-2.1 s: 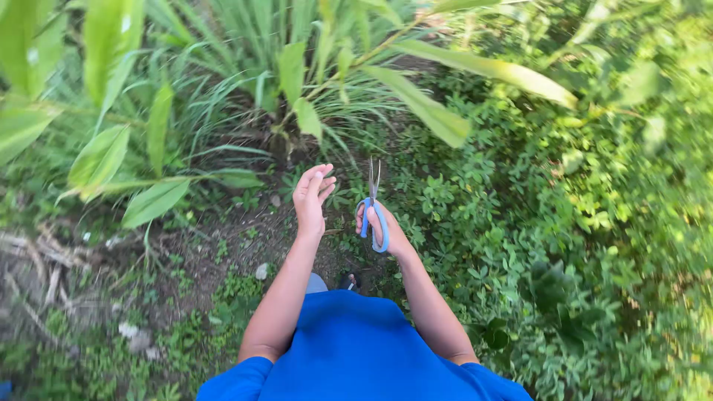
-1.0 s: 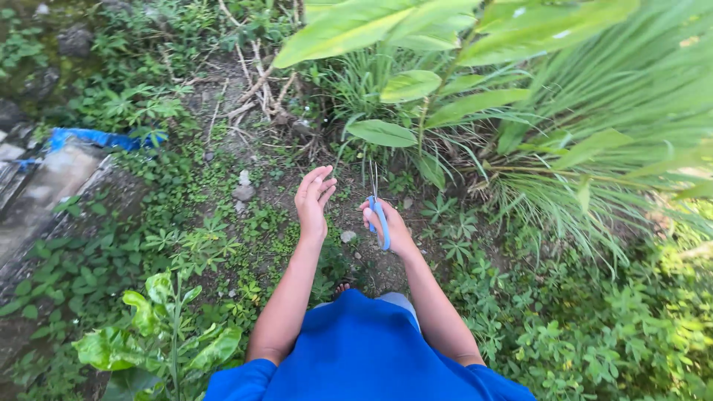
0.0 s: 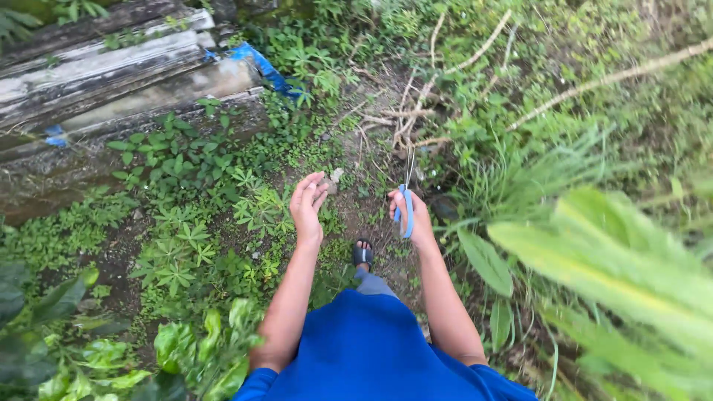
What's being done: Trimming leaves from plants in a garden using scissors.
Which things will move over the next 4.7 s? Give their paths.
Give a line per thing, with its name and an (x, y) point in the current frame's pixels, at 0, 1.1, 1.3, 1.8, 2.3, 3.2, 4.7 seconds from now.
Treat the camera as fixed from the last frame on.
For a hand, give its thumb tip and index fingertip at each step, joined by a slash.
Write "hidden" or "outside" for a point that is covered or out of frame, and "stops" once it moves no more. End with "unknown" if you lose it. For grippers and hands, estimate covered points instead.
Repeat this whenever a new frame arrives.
blue-handled scissors: (404, 196) (315, 49) (276, 25) (148, 15) (79, 53) (24, 53) outside
left hand: (311, 184)/(316, 175) (224, 65)/(227, 59) (185, 40)/(187, 35) (85, 86)/(82, 83) (69, 145)/(62, 143) (35, 142)/(22, 141) outside
right hand: (396, 193)/(389, 195) (306, 49)/(305, 60) (268, 24)/(267, 36) (141, 18)/(148, 34) (73, 53)/(92, 75) (17, 51)/(48, 76) outside/(12, 74)

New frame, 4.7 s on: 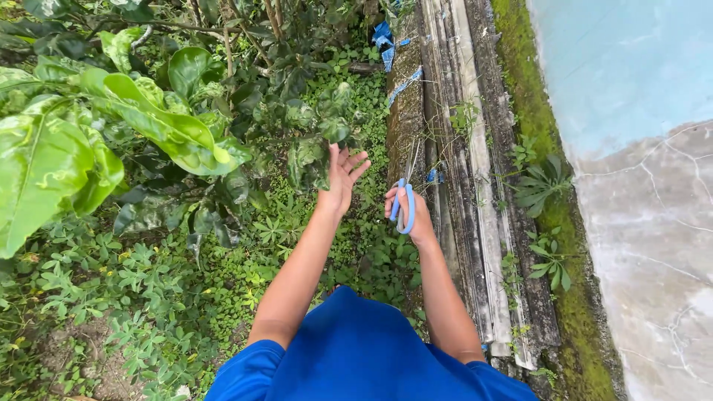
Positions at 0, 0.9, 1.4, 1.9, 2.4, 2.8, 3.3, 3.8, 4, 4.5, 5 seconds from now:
blue-handled scissors: (403, 190) (376, 222) (369, 242) (375, 247) stops
sprig of dark mottled leaves: (314, 156) (322, 190) (322, 233) (327, 245) (328, 244) (325, 248) (327, 248) (326, 247) (317, 252) (316, 263) (318, 319)
left hand: (332, 145)/(347, 140) (327, 180)/(329, 180) (331, 209)/(327, 201) (336, 215)/(334, 208) (335, 216)/(332, 207) (336, 216)/(334, 214) (336, 215)/(334, 209) (321, 213)/(331, 204) (322, 212)/(331, 209) (323, 200)/(335, 200) (324, 200)/(333, 206)
right hand: (400, 187)/(387, 196) (369, 223)/(368, 232) (359, 246)/(366, 256) (366, 249)/(372, 266) (371, 251)/(370, 262) (363, 252)/(371, 265) (367, 250)/(376, 271) stops

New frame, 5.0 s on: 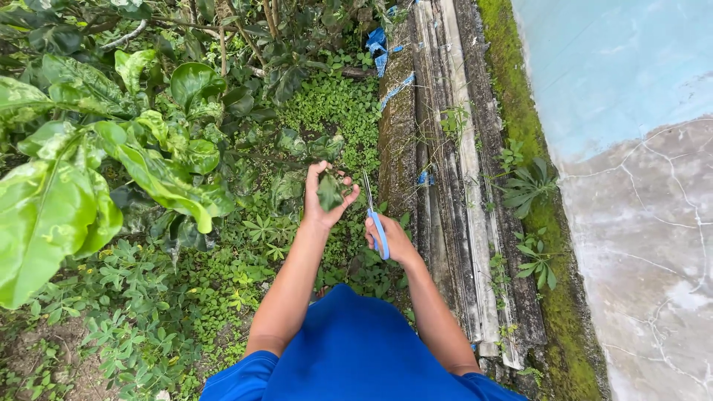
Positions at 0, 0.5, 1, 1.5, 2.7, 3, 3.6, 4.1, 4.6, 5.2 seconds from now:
sprig of dark mottled leaves: (330, 186) (340, 179) (349, 175) (348, 173) (343, 176) stops
left hand: (322, 162)/(331, 171) (337, 170)/(332, 160) (349, 172)/(335, 157) (360, 175)/(337, 154) (352, 178)/(330, 156) stops
right hand: (367, 218)/(371, 235) (375, 216)/(369, 231) (385, 221)/(371, 237) (385, 222)/(371, 236) (385, 226)/(373, 245) (382, 229)/(374, 246) (381, 226)/(375, 245) (380, 224)/(378, 243) stops

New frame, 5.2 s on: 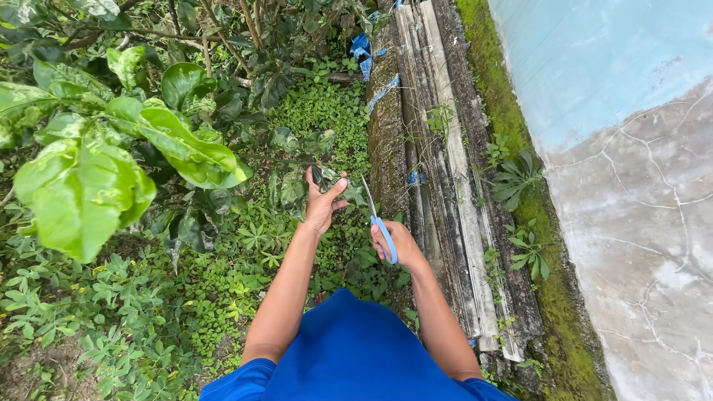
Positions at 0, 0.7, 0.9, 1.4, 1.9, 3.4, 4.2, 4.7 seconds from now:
right hand: (370, 224)/(378, 242) (378, 225)/(370, 244) (376, 225)/(372, 244) (377, 223)/(373, 243) (369, 222)/(367, 241) stops

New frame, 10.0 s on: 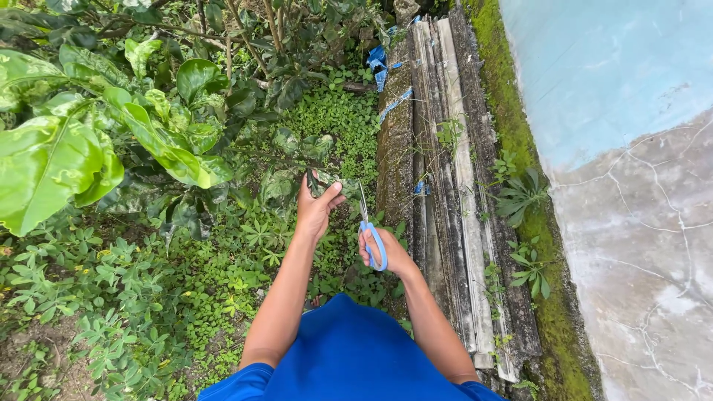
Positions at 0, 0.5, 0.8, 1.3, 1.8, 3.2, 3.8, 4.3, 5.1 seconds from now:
right hand: (363, 229)/(363, 248) (358, 229)/(356, 245) (356, 228)/(355, 243) (357, 226)/(357, 243) (355, 232)/(359, 245) (362, 237)/(373, 254) (362, 239)/(360, 253) (360, 237)/(363, 254) (363, 243)/(362, 256)

